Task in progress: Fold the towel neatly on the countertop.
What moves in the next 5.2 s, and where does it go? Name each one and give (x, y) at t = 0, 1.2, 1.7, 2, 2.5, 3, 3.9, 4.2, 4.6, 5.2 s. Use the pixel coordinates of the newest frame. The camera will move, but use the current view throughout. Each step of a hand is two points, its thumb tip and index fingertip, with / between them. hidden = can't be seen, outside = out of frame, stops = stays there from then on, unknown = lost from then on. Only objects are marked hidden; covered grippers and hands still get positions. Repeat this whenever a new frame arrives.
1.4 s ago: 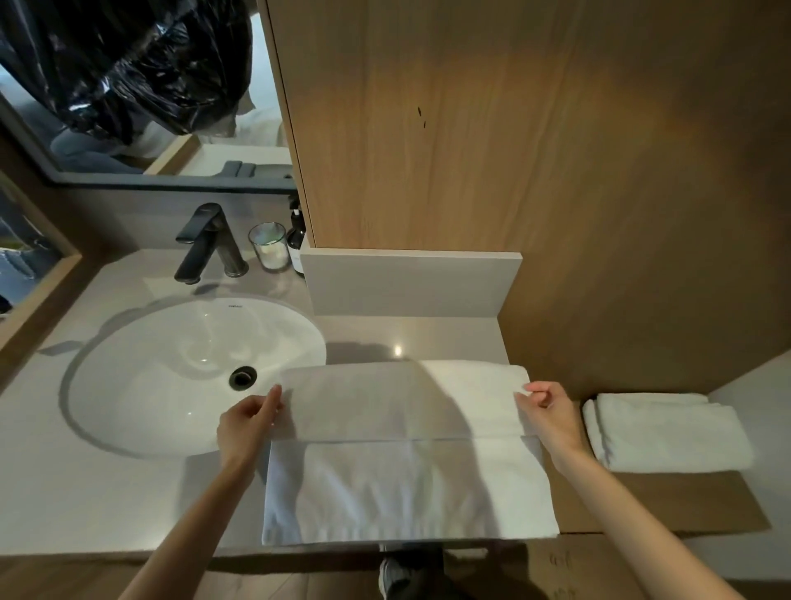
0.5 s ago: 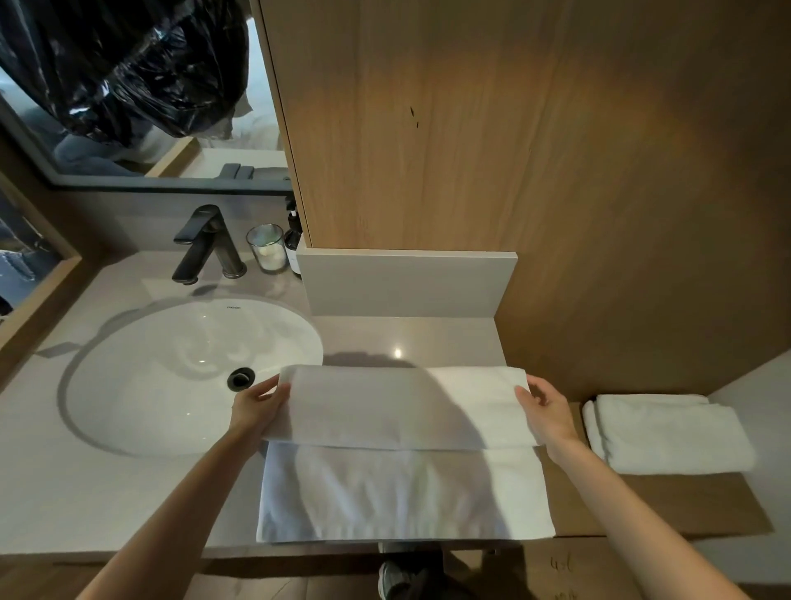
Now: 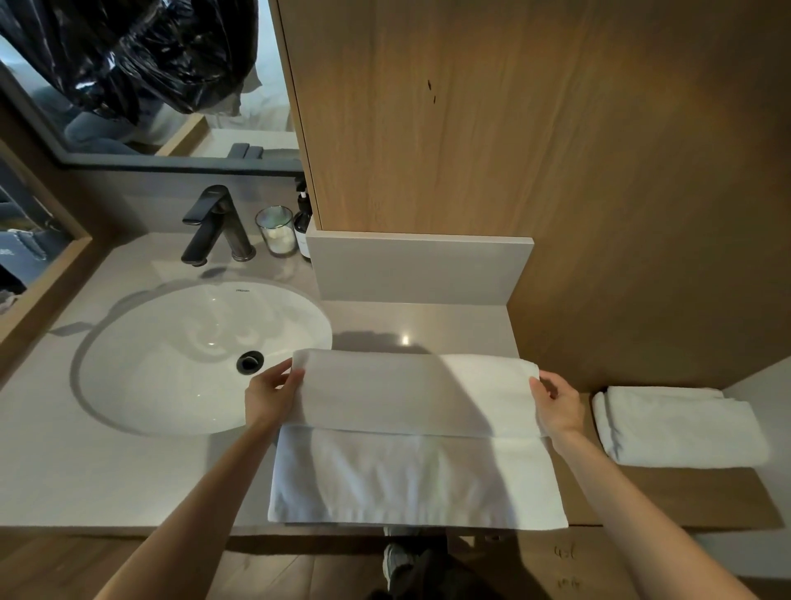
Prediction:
white towel: (417, 438) (415, 436) (417, 436) (418, 436) (417, 384) (425, 411) stops
left hand: (299, 368)/(298, 357) (364, 401)/(358, 365) (364, 389)/(356, 341) (351, 390)/(350, 342) (307, 353)/(319, 335) (329, 458)/(346, 417) (398, 414)/(392, 375) (372, 416)/(365, 378) (354, 418)/(346, 379) (351, 417)/(344, 378)
right hand: (532, 380)/(531, 378) (463, 397)/(465, 362) (470, 401)/(473, 342) (470, 400)/(467, 348) (504, 340)/(491, 332) (506, 439)/(487, 409) (410, 409)/(419, 374) (446, 411)/(456, 371) (470, 401)/(489, 369) (385, 414)/(389, 377)

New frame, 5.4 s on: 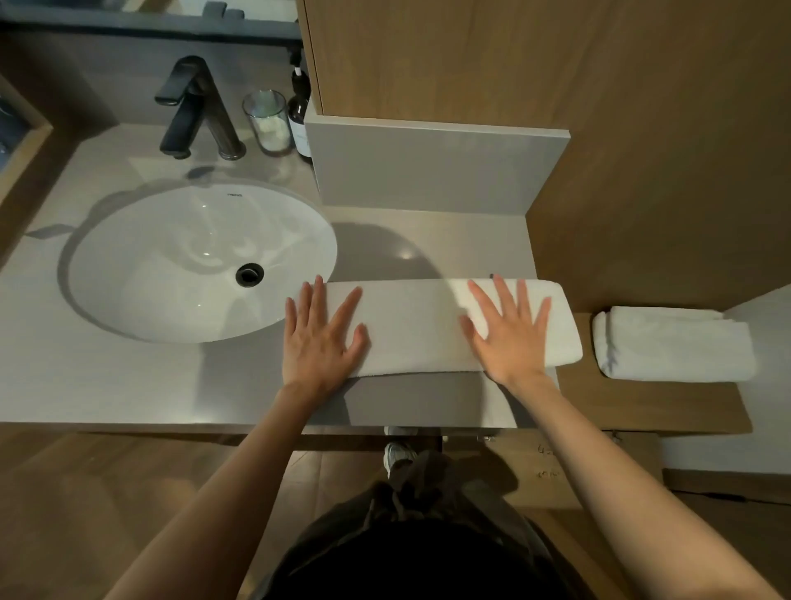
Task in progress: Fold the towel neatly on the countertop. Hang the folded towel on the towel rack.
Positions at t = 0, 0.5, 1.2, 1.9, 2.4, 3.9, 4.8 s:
white towel: (433, 327) (430, 326) (438, 379) hidden hidden hidden hidden
left hand: (361, 324)/(354, 287) (365, 321)/(357, 285) (397, 363)/(379, 323) unknown
right hand: (464, 315)/(474, 283) (505, 306)/(533, 285) (551, 351)/(561, 311) unknown

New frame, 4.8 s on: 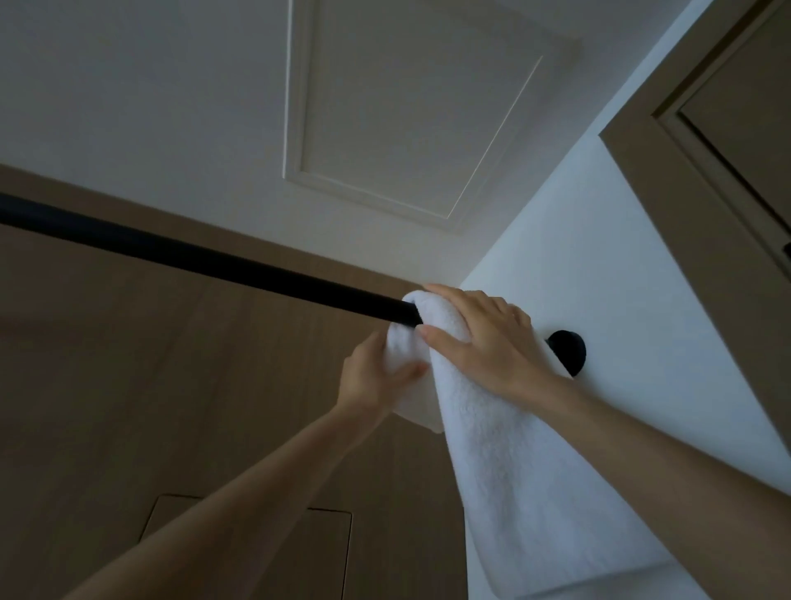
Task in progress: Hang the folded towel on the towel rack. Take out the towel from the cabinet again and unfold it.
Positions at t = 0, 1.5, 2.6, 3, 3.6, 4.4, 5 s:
white towel: (501, 433) (500, 414) (488, 414) (488, 414) hidden hidden hidden
left hand: (426, 357)/(407, 343) (509, 453)/(492, 404) (212, 598)/(250, 453) unknown
right hand: (424, 323)/(425, 282) (469, 342)/(469, 295) (382, 596)/(371, 460) unknown

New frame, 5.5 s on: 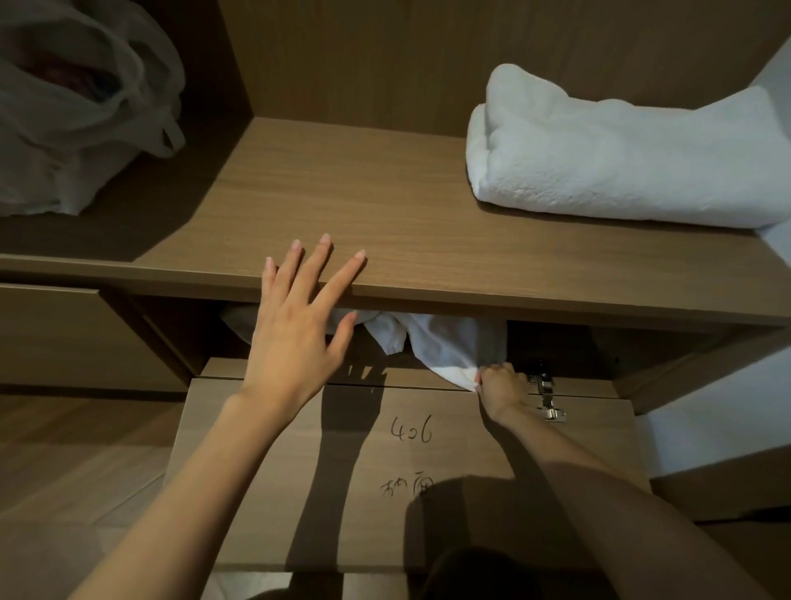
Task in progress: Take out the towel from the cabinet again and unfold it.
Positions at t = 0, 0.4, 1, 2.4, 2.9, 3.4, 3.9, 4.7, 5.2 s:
white towel: (455, 346) (476, 359) (523, 326) (743, 224) (630, 271) hidden hidden hidden hidden
left hand: (354, 313)/(356, 248) (351, 321)/(355, 245) (531, 421)/(516, 320) (640, 388)/(629, 359) (550, 198)/(542, 179) unknown
right hand: (481, 382)/(478, 376) (502, 353)/(505, 340) (582, 245)/(568, 238) outside (759, 186)/outside unknown

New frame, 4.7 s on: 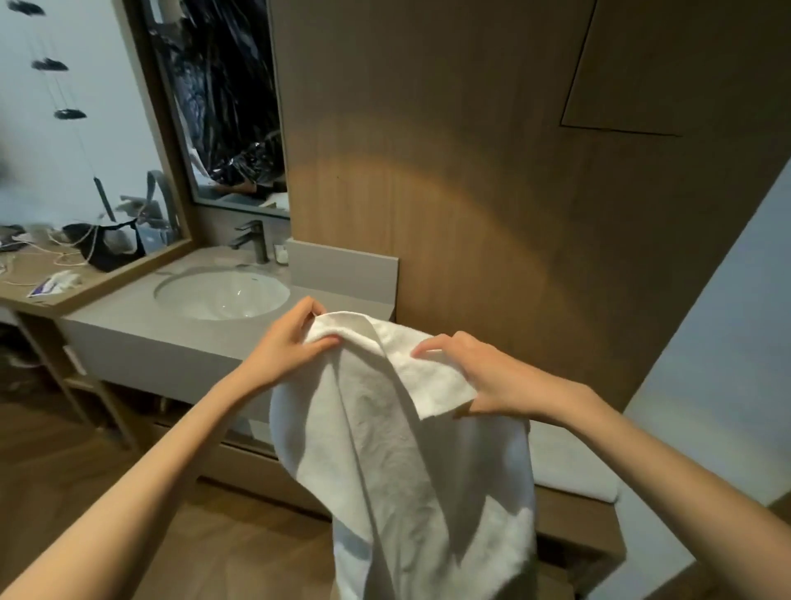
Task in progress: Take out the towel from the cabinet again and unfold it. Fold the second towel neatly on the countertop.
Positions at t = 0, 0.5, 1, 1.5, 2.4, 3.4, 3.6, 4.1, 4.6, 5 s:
white towel: (414, 464) (281, 365) (282, 314) (296, 224) (276, 289) (306, 320) (305, 319) (296, 316) (289, 311) (270, 284)
left hand: (342, 336)/(325, 327) (200, 258)/(205, 255) (188, 210)/(205, 210) (238, 114)/(250, 106) (243, 210)/(251, 217) (248, 345)/(270, 334) (251, 345)/(263, 328) (226, 344)/(219, 341) (228, 326)/(226, 330) (244, 283)/(246, 284)
right hand: (452, 415)/(413, 356) (371, 243)/(350, 243) (365, 203)/(360, 214) (387, 138)/(383, 140) (367, 235)/(364, 235) (357, 354)/(355, 349) (353, 350)/(352, 342) (247, 339)/(238, 329) (241, 322)/(243, 326) (253, 289)/(257, 286)

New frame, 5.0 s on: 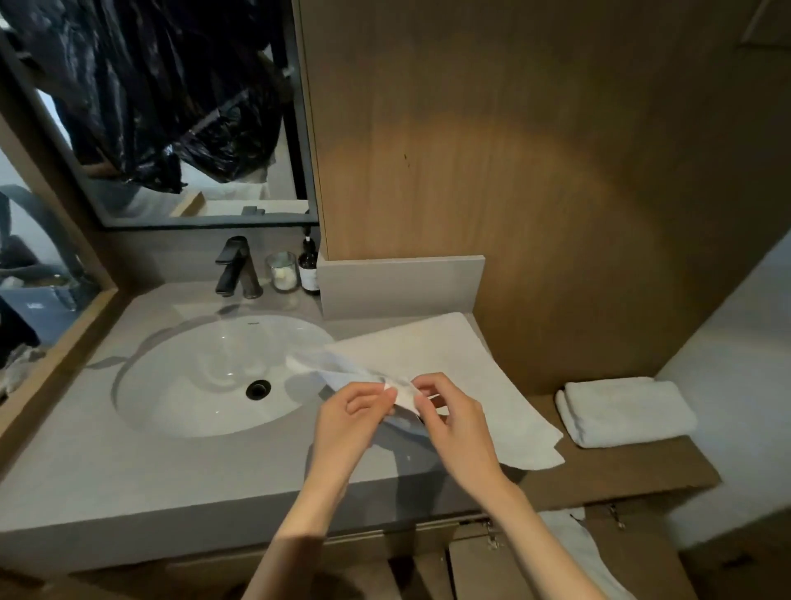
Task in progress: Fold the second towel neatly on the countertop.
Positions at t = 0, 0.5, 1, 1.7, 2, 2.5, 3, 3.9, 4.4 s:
white towel: (439, 377) (466, 451) (631, 503) outside outside outside (783, 573) (518, 456) (426, 406)
left hand: (395, 391)/(389, 387) (466, 383)/(459, 381) (650, 407)/(627, 400) (766, 517)/(753, 478) (701, 530)/(696, 532) (706, 520)/(708, 513) (547, 515)/(524, 524) (358, 355)/(340, 372) (314, 297)/(301, 315)
right hand: (409, 395)/(407, 385) (504, 397)/(483, 374) (668, 423)/(641, 401) outside outside outside outside (658, 354)/(648, 349) (522, 309)/(522, 300)

